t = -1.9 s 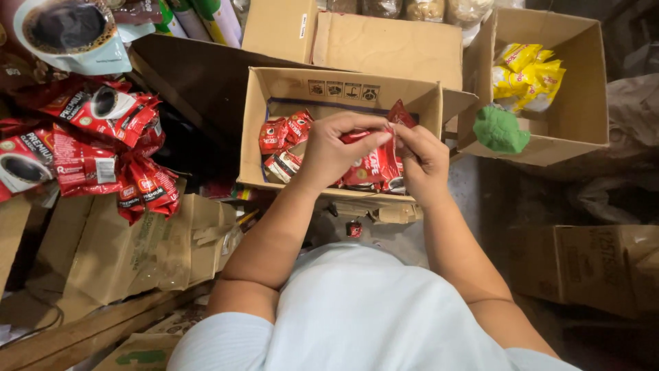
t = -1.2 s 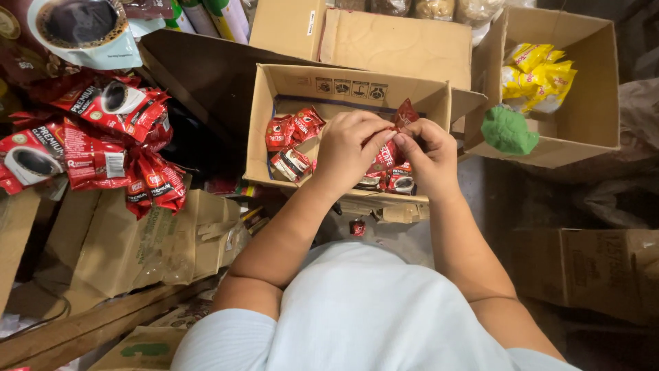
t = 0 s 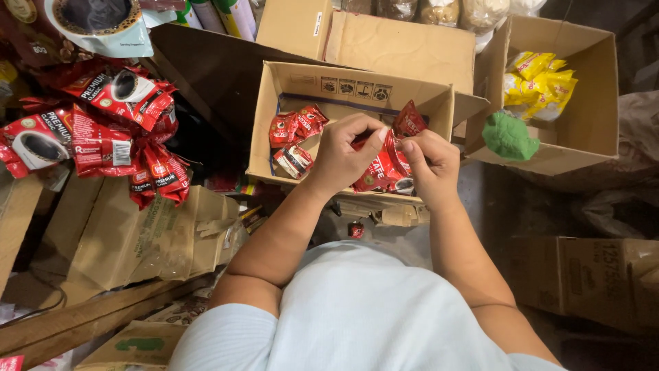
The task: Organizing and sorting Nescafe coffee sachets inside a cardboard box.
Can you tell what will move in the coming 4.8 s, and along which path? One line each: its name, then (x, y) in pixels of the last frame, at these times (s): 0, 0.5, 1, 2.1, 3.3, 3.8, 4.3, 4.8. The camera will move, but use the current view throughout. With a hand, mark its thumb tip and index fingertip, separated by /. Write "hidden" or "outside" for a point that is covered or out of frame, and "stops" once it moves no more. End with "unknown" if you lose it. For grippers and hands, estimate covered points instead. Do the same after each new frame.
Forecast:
red Nescafe sachet: (382, 165) (381, 168) (377, 169) (362, 170) (360, 169) (345, 164) (346, 166) (356, 171)
left hand: (384, 132)/(383, 133) (383, 135)/(379, 136) (380, 137)/(377, 138) (367, 137)/(367, 135) (369, 129)/(379, 127) (358, 127)/(374, 128) (362, 128)/(369, 130) (368, 136)/(373, 133)
right hand: (404, 141)/(401, 146) (404, 143)/(400, 148) (400, 148)/(398, 151) (389, 147)/(390, 148) (389, 141)/(391, 142) (387, 138)/(388, 140) (386, 142)/(388, 142) (383, 145)/(385, 144)

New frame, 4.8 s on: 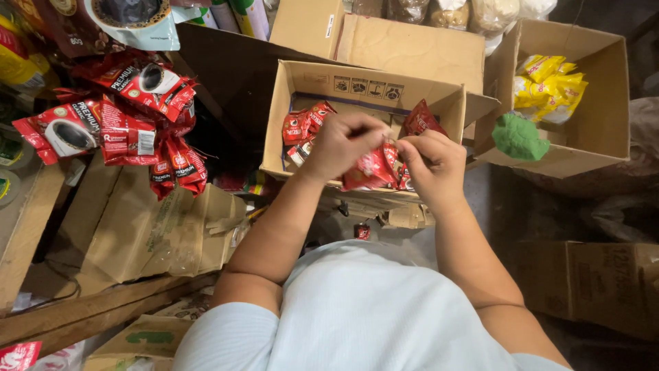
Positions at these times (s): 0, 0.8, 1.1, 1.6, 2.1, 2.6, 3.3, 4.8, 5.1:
red Nescafe sachet: (370, 169) (431, 155) (445, 151) (446, 169) (443, 145) (437, 144) (425, 136) (360, 142) (354, 129)
thin metal wire: (391, 141) (439, 108) (464, 100) (492, 105) (480, 101) (457, 99) (455, 95) (475, 108) (461, 114)
left hand: (383, 134)/(387, 132) (434, 130)/(437, 116) (451, 124)/(452, 119) (461, 148)/(447, 133) (423, 144)/(421, 146) (434, 145)/(435, 143) (419, 120)/(410, 113) (370, 139)/(383, 114) (356, 124)/(360, 114)
right hand: (398, 143)/(400, 142) (442, 122)/(442, 108) (465, 110)/(462, 107) (505, 85)/(514, 83) (498, 80)/(508, 77) (478, 67)/(485, 62) (497, 54)/(497, 55) (563, 53)/(557, 49) (590, 59)/(592, 57)

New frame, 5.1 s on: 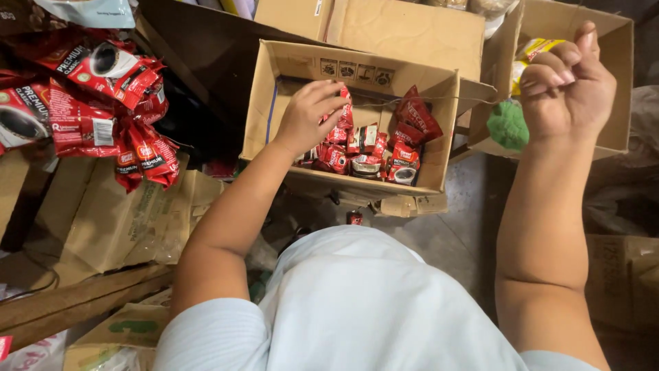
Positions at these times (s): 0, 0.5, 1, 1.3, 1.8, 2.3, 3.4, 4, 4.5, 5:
red Nescafe sachet: (339, 115) (336, 121) (333, 114) (334, 109) (280, 104) stops
red Nescafe sachet: (368, 140) (368, 140) (368, 140) (368, 140) (368, 140) (379, 122) (355, 142) (389, 154) (403, 142) (362, 151)
thin metal wire: (453, 99) (449, 94) (460, 92) (463, 95) (471, 115) (471, 116) (464, 95) hidden hidden hidden
left hand: (341, 110)/(345, 99) (328, 109)/(326, 98) (321, 121)/(317, 115) (321, 122)/(319, 115) (368, 138)/(362, 129) (361, 129)/(372, 119) (348, 126)/(342, 118) (393, 133)/(374, 90) (399, 129)/(395, 125) (368, 116)/(377, 118)
right hand: (592, 40)/(594, 37) (591, 48)/(592, 46) (605, 41)/(601, 58) (598, 34)/(592, 59) (585, 54)/(580, 56) (570, 62)/(562, 59) (536, 48)/(536, 48) (427, 126)/(420, 114) (417, 124)/(417, 127) (410, 126)/(402, 131)

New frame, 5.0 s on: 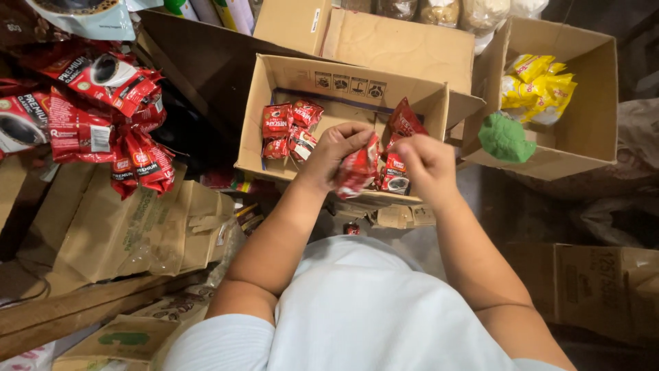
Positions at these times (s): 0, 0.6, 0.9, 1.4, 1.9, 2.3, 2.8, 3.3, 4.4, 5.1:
red Nescafe sachet: (358, 169) (342, 171) (341, 171) (341, 171) (341, 172) (346, 171) (345, 174) (360, 176) (371, 194) (411, 177)
thin metal wire: hidden (375, 147) (373, 146) (374, 142) (376, 139) (379, 140) (377, 149) hidden (408, 149) (431, 126)
left hand: (364, 132)/(373, 133) (362, 137)/(366, 140) (361, 139)/(365, 141) (361, 138)/(365, 140) (362, 137)/(368, 140) (365, 139)/(375, 145) (365, 146)/(367, 146) (373, 149)/(375, 148) (385, 173)/(390, 165) (424, 143)/(409, 145)
right hand: (405, 142)/(398, 147) (380, 150)/(382, 152) (379, 152)/(381, 153) (379, 150)/(382, 151) (381, 151)/(382, 152) (384, 151)/(384, 153) (381, 157)/(383, 158) (380, 154)/(380, 154) (419, 123)/(420, 118) (517, 41)/(509, 42)

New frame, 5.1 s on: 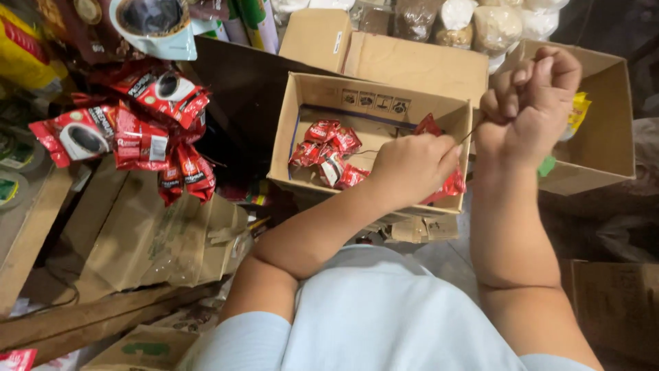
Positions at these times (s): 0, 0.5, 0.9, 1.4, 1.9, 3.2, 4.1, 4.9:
red Nescafe sachet: (446, 185) (426, 162) (361, 139) (362, 136) (391, 156) (369, 149) (380, 155) (376, 149)
strung bunch of red sachets: (327, 153) (327, 153) (327, 153) (327, 153) (327, 153) (327, 153) (327, 153) (389, 155)
thin metal wire: (464, 138) (453, 108) (440, 108) (427, 100) (405, 113) (439, 127) (464, 129) (477, 149)
left hand: (461, 153)/(444, 156) (439, 137)/(428, 134) (368, 120)/(361, 112) (355, 117)/(353, 111) (385, 143)/(380, 146) (360, 159)/(360, 137) (362, 158)/(369, 144) (360, 160)/(356, 147)
right hand: (549, 61)/(541, 61) (539, 46)/(524, 48) (572, 36)/(553, 30) (525, 15)/(510, 7) (506, 65)/(446, 72) (561, 81)/(508, 88) (594, 83)/(535, 94) (610, 99)/(559, 117)

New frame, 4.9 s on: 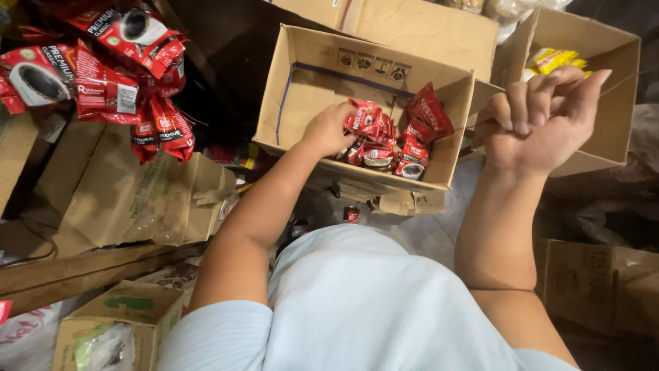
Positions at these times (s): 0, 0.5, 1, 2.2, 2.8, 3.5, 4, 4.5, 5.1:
red Nescafe sachet: (366, 121) (332, 101) (344, 101) (350, 108) hidden hidden hidden hidden hidden
red Nescafe sachet: (378, 157) (378, 157) (378, 157) (368, 156) (405, 76) (393, 104) (379, 130) (401, 115) (394, 103)
strung bunch of red sachets: (377, 128) (319, 111) (370, 90) (317, 73) stops
thin metal wire: (468, 126) (465, 97) (512, 135) (514, 108) hidden hidden hidden (443, 147) hidden
left hand: (347, 131)/(344, 117) (350, 74)/(325, 73) (352, 98)/(337, 80) (364, 165)/(361, 148) (387, 83)/(389, 72) (370, 125)/(379, 79) (348, 126)/(339, 114) (378, 117)/(373, 91) (370, 110)/(366, 104)
right hand: (618, 77)/(559, 94) (635, 111)/(631, 102) outside/(632, 87) (584, 82)/(569, 72) (423, 96)/(445, 71) (414, 124)/(425, 107) (414, 133)/(418, 115) (435, 119)/(448, 102) (412, 126)/(423, 83)

